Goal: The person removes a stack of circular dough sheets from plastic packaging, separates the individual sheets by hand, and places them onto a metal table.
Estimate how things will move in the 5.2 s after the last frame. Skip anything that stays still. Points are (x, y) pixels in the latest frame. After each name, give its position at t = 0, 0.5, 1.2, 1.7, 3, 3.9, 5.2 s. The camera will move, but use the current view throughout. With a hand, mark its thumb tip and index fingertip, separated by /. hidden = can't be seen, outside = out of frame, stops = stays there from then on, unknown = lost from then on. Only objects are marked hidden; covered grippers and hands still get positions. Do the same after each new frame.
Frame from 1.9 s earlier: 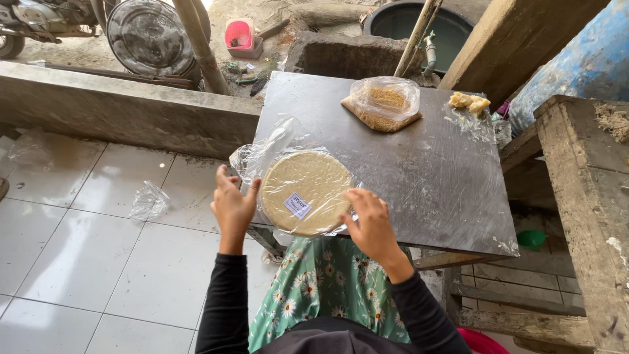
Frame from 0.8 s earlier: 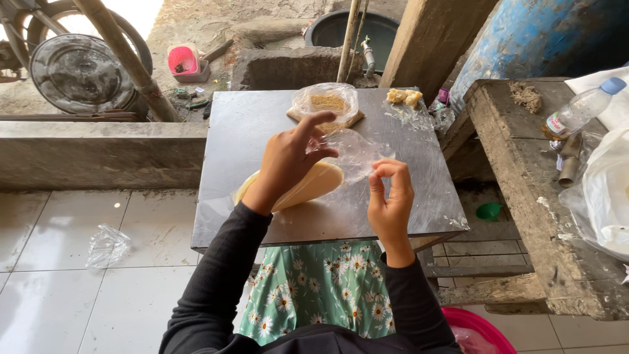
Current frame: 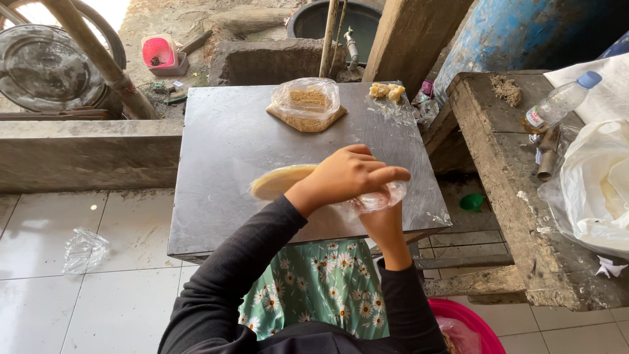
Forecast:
thick stack of round dough sheets: (293, 182) (321, 173) (365, 187) (354, 201) (355, 202) (329, 258) (608, 213)
clear plastic packaging bag: (339, 195) (328, 179) (368, 201) (363, 217) (350, 208) (318, 241) (265, 194)
flat white printed paper label: hidden (317, 175) (370, 174) (360, 186) (358, 194) (328, 247) outside
left hand: (389, 198)/(407, 176) (408, 219)/(417, 204) (423, 248)/(434, 242) (301, 164)/(297, 148) (326, 235)/(324, 218) (251, 152)/(267, 140) (268, 146)/(260, 119)
right hand: (353, 195)/(362, 180) (381, 200)/(368, 190) (401, 216)/(389, 202) (381, 232)/(371, 228) (365, 233)/(362, 222) (363, 262)/(352, 253) outside

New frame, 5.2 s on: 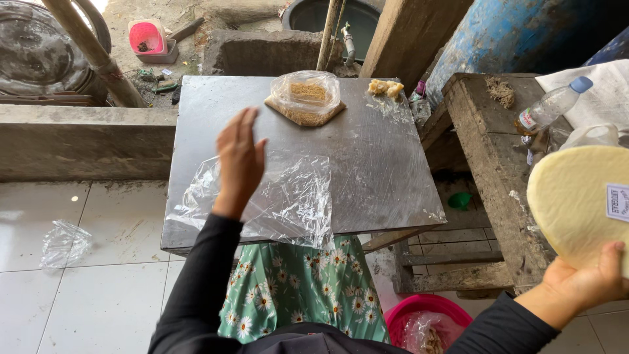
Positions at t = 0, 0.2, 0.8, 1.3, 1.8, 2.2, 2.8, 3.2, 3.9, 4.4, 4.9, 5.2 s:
thick stack of round dough sheets: (593, 206) (583, 216) (556, 253) (547, 255) (507, 233) (424, 214) (377, 226) (384, 224) (585, 348) outside (566, 316) (502, 275)
flat white printed paper label: (617, 202) (600, 204) (556, 237) (547, 240) (508, 214) (426, 195) (387, 196) (388, 194) (599, 336) (604, 352) (577, 306) (510, 262)
bent purple-white paper label: (589, 249) (589, 249) (589, 249) (589, 249) (589, 249) (589, 249) (589, 249) (589, 249) (589, 249) (595, 220) (257, 88) (234, 101)
left hand: (261, 139)/(253, 112) (289, 110)/(305, 79) (302, 93)/(269, 65) (291, 77)/(286, 60) (274, 92)/(263, 62) (409, 200)/(433, 160) (375, 221)/(400, 187) (380, 219)/(404, 184) (564, 238)/(593, 218) (589, 219)/(603, 203) (253, 93)/(246, 76) (231, 104)/(225, 89)
right hand: (612, 241)/outside (598, 247)/outside (558, 278)/(591, 268) (548, 280)/(577, 269) (519, 254)/(540, 242) (444, 231)/(449, 217) (407, 232)/(402, 219) (411, 232)/(407, 218) outside outside (587, 352)/(600, 336) (532, 304)/(531, 283)

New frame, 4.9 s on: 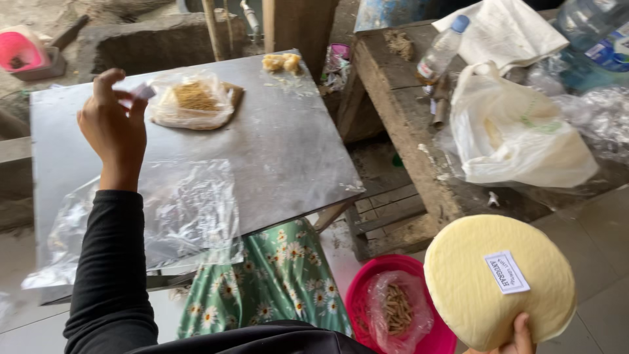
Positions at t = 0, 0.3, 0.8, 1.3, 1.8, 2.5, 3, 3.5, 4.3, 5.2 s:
thick stack of round dough sheets: (500, 281) (431, 253) (330, 214) (373, 220) (553, 329) (359, 231) (297, 217) (295, 221) (227, 207) (243, 200)
clear plastic packaging bag: (152, 218) (152, 218) (152, 218) (152, 218) (152, 218) (135, 216) (146, 218) (111, 206) (21, 221) (21, 221)
flat white printed paper label: (506, 272) (439, 241) (326, 200) (348, 192) (517, 200) (497, 221) stops
bent purple-white paper label: (143, 92) (132, 109) (126, 123) stops
left hand: (141, 98)/(124, 80) (129, 112)/(116, 96) (199, 150)/(171, 113) (360, 203)/(364, 183) (496, 213)/(523, 201) (230, 233)/(204, 192) (170, 246)/(167, 208) (188, 210)/(153, 187) (226, 184)/(259, 169) (252, 225)/(232, 184)
right hand: (518, 314)/(530, 295) (464, 280)/(465, 256) (362, 228)/(373, 209) (380, 238)/(394, 219) (499, 345)/(544, 344) (395, 254)/(400, 227) (340, 227)/(338, 209) (336, 228)/(334, 209) (220, 285)/(214, 239) (292, 225)/(279, 212)

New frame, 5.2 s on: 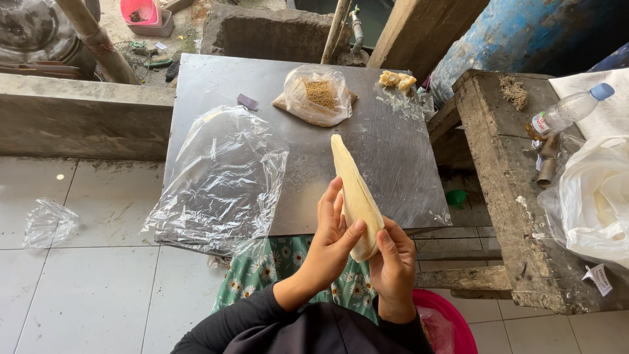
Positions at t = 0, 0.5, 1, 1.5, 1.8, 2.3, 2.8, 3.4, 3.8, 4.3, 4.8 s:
thick stack of round dough sheets: (356, 199) (359, 202) (357, 202) (359, 205) (340, 200) (409, 213) (347, 175) (245, 163) stops
thin stack of round dough sheets: hidden hidden hidden hidden hidden (331, 207) (78, 205) (272, 190) (337, 192) (337, 209) (360, 209)
left hand: (359, 224)/(338, 180) (363, 228)/(346, 185) (364, 234)/(344, 188) (327, 214)/(332, 191) (312, 205)/(323, 191) (301, 191)/(324, 189) (0, 266)/(8, 196) (222, 201)/(263, 180) (325, 208)/(334, 187) (286, 194)/(331, 191) (336, 221)/(336, 197)
right hand: (386, 232)/(371, 216) (388, 227)/(378, 228) (386, 232)/(379, 227) (395, 225)/(388, 220) (409, 236)/(395, 203) (443, 223)/(436, 215) (388, 185)/(374, 167) (316, 243)/(322, 201) (338, 238)/(331, 215) (380, 219)/(368, 210) (391, 224)/(394, 211)

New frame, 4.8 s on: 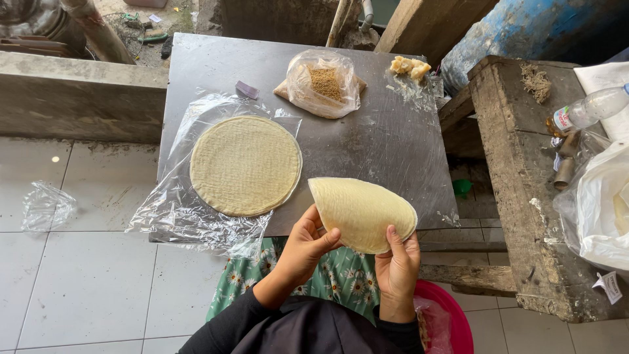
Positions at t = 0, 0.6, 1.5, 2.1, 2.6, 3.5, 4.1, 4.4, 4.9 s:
thin stack of round dough sheets: (362, 213) (344, 201) (353, 217) (338, 236) (238, 218) (262, 218) (309, 193) (317, 186) (325, 197)
single round dough sheet: hidden hidden hidden (380, 222) (456, 178) (379, 166) (382, 171) stops
left hand: (336, 228)/(336, 200) (326, 222)/(326, 212) (336, 239)/(333, 210) (303, 222)/(322, 216) (185, 223)/(212, 206) (217, 228)/(238, 212) (291, 205)/(312, 192) (281, 208)/(320, 190) (305, 214)/(305, 197)
right hand: (394, 229)/(397, 214) (379, 237)/(393, 231) (373, 214)/(366, 218) (401, 202)/(391, 209) (493, 143)/(482, 145) (353, 190)/(355, 180) (331, 242)/(336, 218) (323, 238)/(324, 229) (324, 236)/(335, 212)

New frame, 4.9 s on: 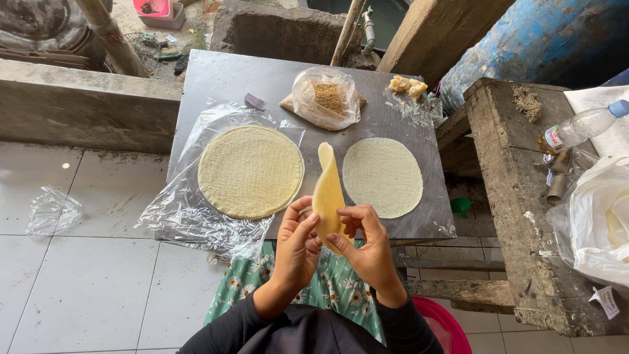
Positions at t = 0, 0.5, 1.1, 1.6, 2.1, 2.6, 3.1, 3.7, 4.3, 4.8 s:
thin stack of round dough sheets: (329, 199) (326, 196) (339, 209) (356, 222) (320, 218) (203, 237) (232, 239) (267, 250) (308, 231) (327, 203)
single round dough sheet: hidden hidden hidden hidden (401, 219) (429, 118) (385, 174) stops
left hand: (310, 215)/(310, 199) (338, 233)/(335, 217) (343, 237)/(346, 217) (339, 236)/(344, 214) (262, 218)/(260, 187) (185, 226)/(174, 198) (215, 228)/(206, 200) (245, 227)/(240, 198) (296, 226)/(289, 199) (345, 233)/(330, 197)
right hand: (327, 236)/(338, 213) (346, 239)/(350, 225) (364, 230)/(362, 233) (392, 212)/(383, 211) (428, 189)/(420, 196) (421, 126)/(424, 127) (354, 181)/(356, 173) (348, 190)/(351, 180) (352, 245)/(350, 221) (356, 232)/(354, 225)

